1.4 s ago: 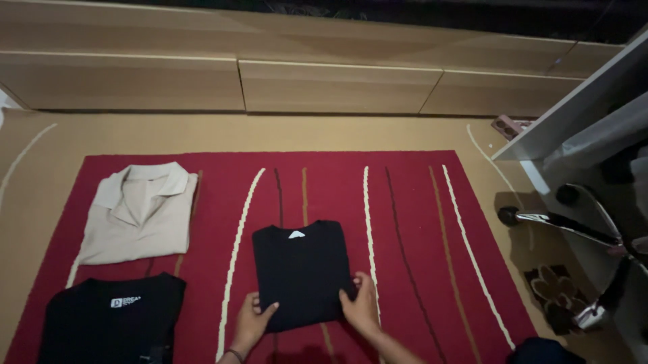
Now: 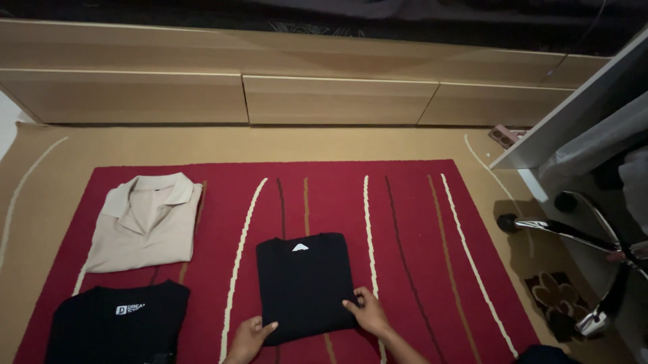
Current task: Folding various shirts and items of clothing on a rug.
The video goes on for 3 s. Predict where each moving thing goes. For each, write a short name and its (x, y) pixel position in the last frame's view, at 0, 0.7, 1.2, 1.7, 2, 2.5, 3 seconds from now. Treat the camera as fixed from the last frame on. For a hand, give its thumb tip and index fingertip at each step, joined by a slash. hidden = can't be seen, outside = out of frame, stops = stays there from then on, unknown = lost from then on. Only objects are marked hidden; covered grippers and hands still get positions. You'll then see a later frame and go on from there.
folded black shirt with a small white neck tag: (305, 287) (305, 283) (306, 284) (305, 286) (264, 273) (134, 317) (129, 322)
left hand: (275, 325)/(263, 331) (281, 324)/(267, 326) (270, 304)/(262, 300) (270, 282)/(271, 279) (223, 277)/(224, 267) (67, 333)/(69, 324) (67, 350)/(55, 362)
right hand: (345, 301)/(354, 294) (345, 304)/(351, 296) (340, 275)/(347, 273) (331, 262)/(329, 256) (294, 247)/(295, 230) (170, 291)/(169, 270) (158, 312)/(168, 292)

